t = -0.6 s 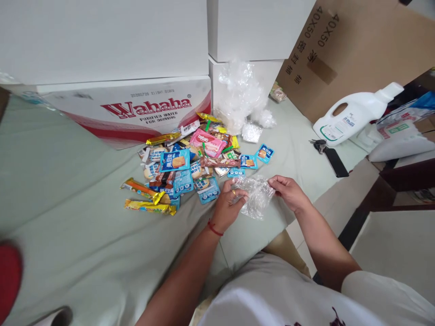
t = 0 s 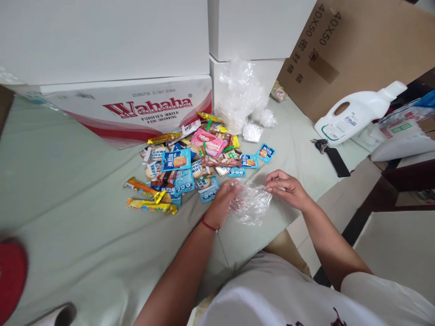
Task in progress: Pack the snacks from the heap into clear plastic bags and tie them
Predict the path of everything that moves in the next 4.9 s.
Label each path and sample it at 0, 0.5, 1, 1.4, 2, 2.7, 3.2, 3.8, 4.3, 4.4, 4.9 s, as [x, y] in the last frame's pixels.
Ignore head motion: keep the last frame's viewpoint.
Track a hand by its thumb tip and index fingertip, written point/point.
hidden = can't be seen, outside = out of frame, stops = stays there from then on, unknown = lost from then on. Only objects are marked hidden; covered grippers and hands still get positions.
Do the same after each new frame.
clear plastic film: [250, 202] [252, 202] [245, 201] [249, 209] [250, 212] [256, 217] [261, 201] [265, 194] [248, 198] [248, 200] [251, 192]
left hand: [238, 183]/[238, 185] [243, 185]/[239, 192] [225, 178]/[224, 189] [219, 175]/[220, 186] [241, 189]/[243, 195] [256, 208]/[251, 205] [235, 187]/[245, 184] [246, 190]/[238, 192] [243, 190]/[234, 191] [241, 189]/[233, 191] [234, 188]/[225, 184]
right hand: [269, 190]/[264, 189] [270, 199]/[265, 186] [266, 209]/[257, 209] [282, 230]/[271, 228] [263, 199]/[254, 201] [270, 197]/[267, 183] [280, 184]/[282, 188] [297, 181]/[297, 175] [258, 215]/[253, 204] [258, 219]/[255, 210] [270, 197]/[275, 204]

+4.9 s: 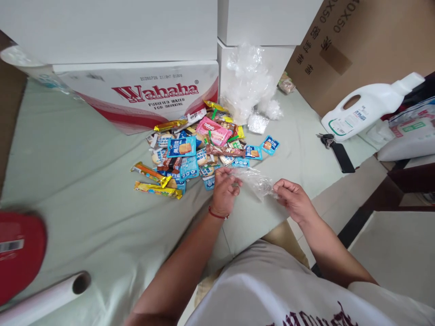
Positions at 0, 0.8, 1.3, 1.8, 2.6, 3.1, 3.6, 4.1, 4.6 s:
clear plastic film: [254, 181] [256, 182] [254, 185] [268, 170] [269, 224] [258, 224] [266, 221] [255, 198] [257, 211]
left hand: [237, 176]/[229, 173] [233, 174]/[227, 174] [228, 174]/[224, 174] [228, 176]/[231, 181] [253, 184]/[263, 214] [252, 183]/[249, 198] [261, 214]/[250, 216] [235, 199]/[225, 203] [235, 205]/[224, 208]
right hand: [273, 186]/[277, 194] [280, 188]/[280, 191] [269, 192]/[270, 175] [319, 167]/[317, 169] [308, 189]/[305, 190] [289, 201]/[285, 203] [287, 197]/[281, 202] [285, 174]/[283, 176] [264, 198]/[261, 202]

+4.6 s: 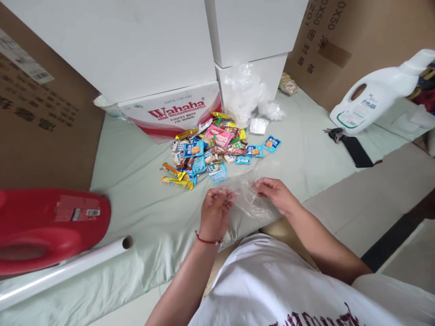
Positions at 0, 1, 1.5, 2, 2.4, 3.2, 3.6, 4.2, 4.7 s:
clear plastic film: [249, 197] [246, 198] [251, 199] [254, 201] [253, 203] [252, 205] [253, 196] [258, 188] [256, 193]
left hand: [229, 191]/[222, 194] [226, 193]/[219, 194] [216, 191]/[213, 191] [233, 193]/[237, 192] [224, 186]/[226, 187] [243, 197]/[246, 186] [233, 195]/[236, 182] [240, 184]/[246, 174] [241, 190]/[247, 175]
right hand: [254, 185]/[255, 191] [244, 220]/[241, 197] [233, 236]/[230, 236] [231, 230]/[228, 229] [234, 237]/[222, 233] [263, 190]/[261, 178] [279, 198]/[276, 182] [258, 196]/[254, 183] [259, 195]/[251, 178]

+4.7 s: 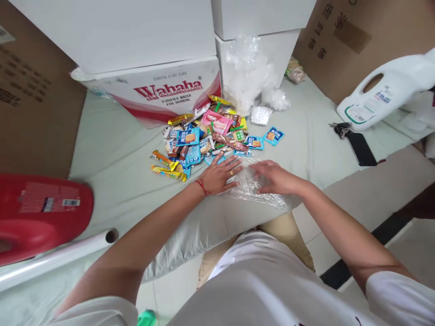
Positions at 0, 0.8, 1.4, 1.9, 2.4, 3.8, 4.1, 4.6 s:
clear plastic film: [255, 188] [252, 194] [258, 194] [250, 196] [243, 201] [247, 202] [243, 202] [239, 202]
left hand: [239, 184]/[245, 168] [224, 177]/[244, 167] [240, 214]/[241, 220] [216, 197]/[215, 185] [206, 175]/[209, 172] [227, 183]/[225, 170] stops
right hand: [258, 190]/[250, 172] [224, 242]/[221, 237] [216, 237]/[213, 237] [218, 237]/[215, 227] [217, 241]/[213, 239] [258, 182]/[254, 170] [259, 162]/[262, 159] [250, 161]/[256, 160]

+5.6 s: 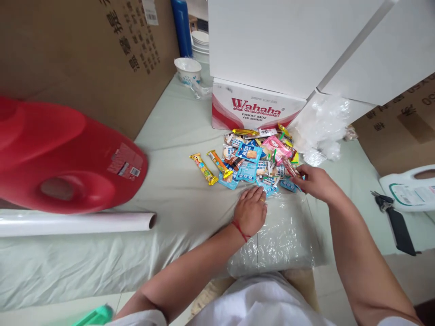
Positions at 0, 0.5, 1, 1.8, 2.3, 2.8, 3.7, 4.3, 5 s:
brown snack bar: [292, 171] [208, 165] [183, 168] [205, 169] [269, 233] [259, 236] [260, 231] stops
yellow snack bar: [204, 168] [204, 168] [190, 159] [211, 160] [275, 222] [267, 217] [263, 220] [268, 221] [262, 221]
orange snack bar: [220, 164] [220, 164] hidden hidden [275, 227] [270, 207] [263, 210] [271, 210] [263, 210]
right hand: [289, 178]/[292, 178] [214, 171]/[217, 165] [193, 170]/[197, 163] [217, 179]/[217, 160] [285, 238]/[271, 221] [265, 244]/[263, 223] [260, 236]/[263, 207] [277, 227]/[272, 217] [260, 243]/[263, 208]

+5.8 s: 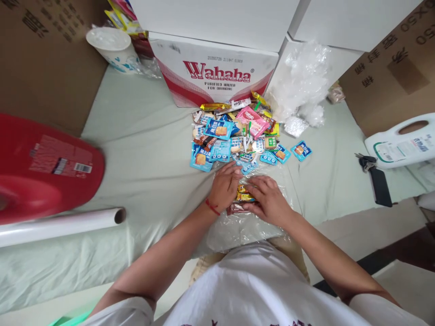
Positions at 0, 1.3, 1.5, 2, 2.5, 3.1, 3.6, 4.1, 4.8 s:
clear plastic film: [246, 218] [246, 218] [246, 218] [246, 218] [246, 218] [246, 218] [246, 218] [253, 201] [252, 198]
brown snack bar: [241, 209] [240, 207] [242, 208] [246, 207] [250, 205] [249, 205] [249, 205] [244, 201] [245, 200]
orange snack bar: [243, 188] [255, 185] [255, 185] [248, 191] [252, 191] [251, 190] hidden hidden hidden
gold snack bar: [215, 107] [215, 107] [215, 107] [215, 107] [215, 107] [218, 102] [253, 193] [245, 185] [245, 185]
left hand: [239, 170]/[246, 180] [240, 172]/[246, 178] [242, 175]/[246, 180] [238, 183]/[244, 188] [241, 180]/[245, 180] [238, 171]/[243, 177] [228, 164]/[236, 171] [235, 171]/[237, 164] [227, 172]/[233, 160]
right hand: [243, 207]/[241, 190] [242, 210]/[241, 199] [247, 211]/[245, 202] [248, 211]/[247, 184] [249, 191]/[245, 177] [224, 105]/[226, 103] [265, 200]/[257, 190] [254, 204]/[249, 190] [248, 170]/[247, 170]

